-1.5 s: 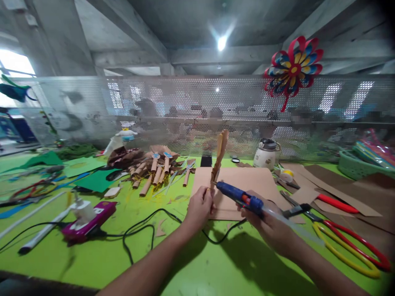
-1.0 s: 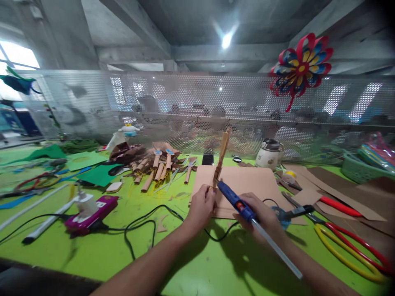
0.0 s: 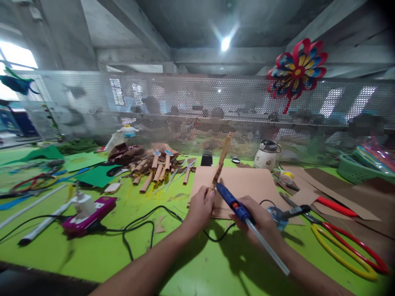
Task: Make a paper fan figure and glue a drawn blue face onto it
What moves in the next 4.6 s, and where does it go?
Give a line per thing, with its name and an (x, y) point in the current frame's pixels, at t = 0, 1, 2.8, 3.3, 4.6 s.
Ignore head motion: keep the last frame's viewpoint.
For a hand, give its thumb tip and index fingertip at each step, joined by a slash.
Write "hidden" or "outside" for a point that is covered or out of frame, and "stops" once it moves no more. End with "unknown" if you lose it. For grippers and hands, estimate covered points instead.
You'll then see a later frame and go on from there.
brown paper fan figure with blue face: (220, 165) (218, 164) hidden (217, 164) (235, 172)
blue hot glue gun: (234, 204) (232, 204) (231, 207) (231, 207) (226, 237)
right hand: (234, 215)/(233, 208) (233, 217)/(233, 212) (233, 221)/(230, 210) (234, 221)/(231, 211) (256, 194)/(253, 193)

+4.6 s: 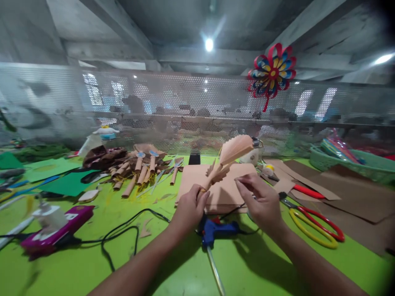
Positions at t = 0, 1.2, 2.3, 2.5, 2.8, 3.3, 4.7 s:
right hand: (238, 186)/(236, 186) (234, 193)/(235, 182) (219, 210)/(216, 197) (217, 210)/(216, 195) (218, 209)/(218, 190) (216, 210)/(217, 189) (220, 210)/(220, 186)

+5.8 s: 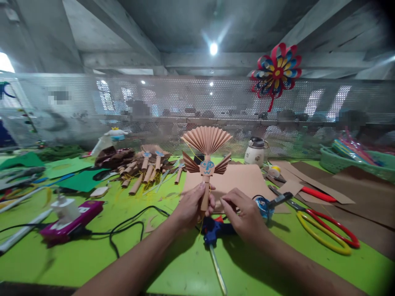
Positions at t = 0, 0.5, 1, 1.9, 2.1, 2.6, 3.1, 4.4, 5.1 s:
brown paper fan figure with blue face: (207, 160) (213, 162) (211, 161) (220, 160) (215, 165) (210, 165) (213, 166) (220, 163) (221, 160)
left hand: (207, 184)/(214, 189) (210, 187)/(217, 192) (210, 186)/(216, 190) (212, 186)/(217, 194) (197, 176)/(199, 177) (192, 178)/(187, 169) (203, 186)/(204, 180) (215, 197)/(214, 185) (201, 183)/(194, 174)
right hand: (224, 202)/(221, 207) (226, 194)/(224, 199) (219, 201)/(217, 204) (214, 206)/(215, 214) (214, 211)/(214, 218) (213, 214)/(215, 222) (213, 212)/(216, 221) (214, 211)/(219, 220) (215, 203)/(221, 213)

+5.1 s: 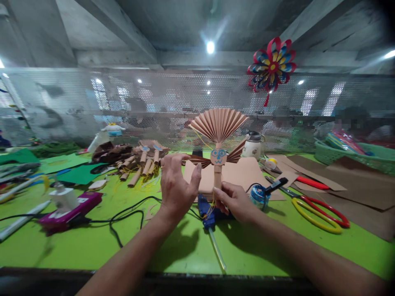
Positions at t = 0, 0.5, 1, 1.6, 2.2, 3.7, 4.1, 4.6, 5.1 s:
brown paper fan figure with blue face: (218, 148) (216, 149) (207, 149) (206, 148) (200, 146) (215, 155) (212, 154) (207, 155) (211, 155)
left hand: (199, 168)/(192, 160) (218, 175)/(222, 180) (214, 172)/(216, 176) (214, 171)/(215, 175) (209, 168)/(211, 172) (218, 178)/(219, 184) (216, 176)/(217, 182) (215, 176)/(218, 179) (215, 175)/(216, 181)
right hand: (213, 188)/(219, 199) (210, 194)/(215, 202) (206, 200)/(213, 207) (207, 199)/(212, 208) (209, 199)/(220, 213) (239, 167)/(235, 158) (225, 180)/(219, 171) (218, 190)/(213, 173) (225, 178)/(220, 171)

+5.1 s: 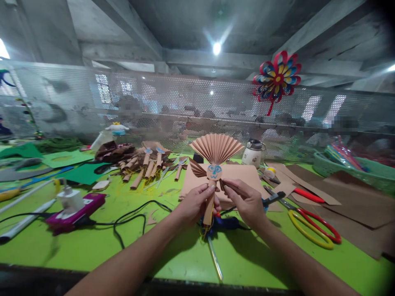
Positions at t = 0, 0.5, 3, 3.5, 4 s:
brown paper fan figure with blue face: (215, 166) (215, 167) hidden hidden (145, 148)
right hand: (227, 190)/(223, 183) (224, 193)/(220, 186) (213, 211)/(209, 216) (217, 202)/(215, 211) (223, 227)/(220, 216)

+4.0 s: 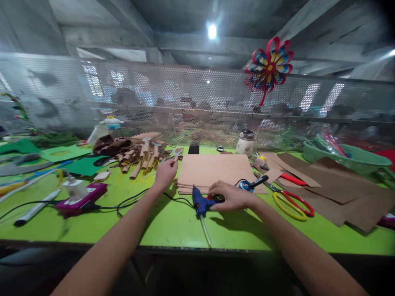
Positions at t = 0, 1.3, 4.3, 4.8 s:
blue hot glue gun: (201, 202) (166, 173) (164, 178) (164, 178)
black smartphone: (194, 150) (194, 150) (198, 162) (204, 174)
left hand: (179, 164)/(176, 161) (152, 152)/(153, 146) (193, 159)/(207, 160) (197, 164)/(212, 166)
right hand: (212, 207)/(210, 199) (167, 178)/(172, 173) (196, 173)/(206, 153) (204, 183)/(215, 162)

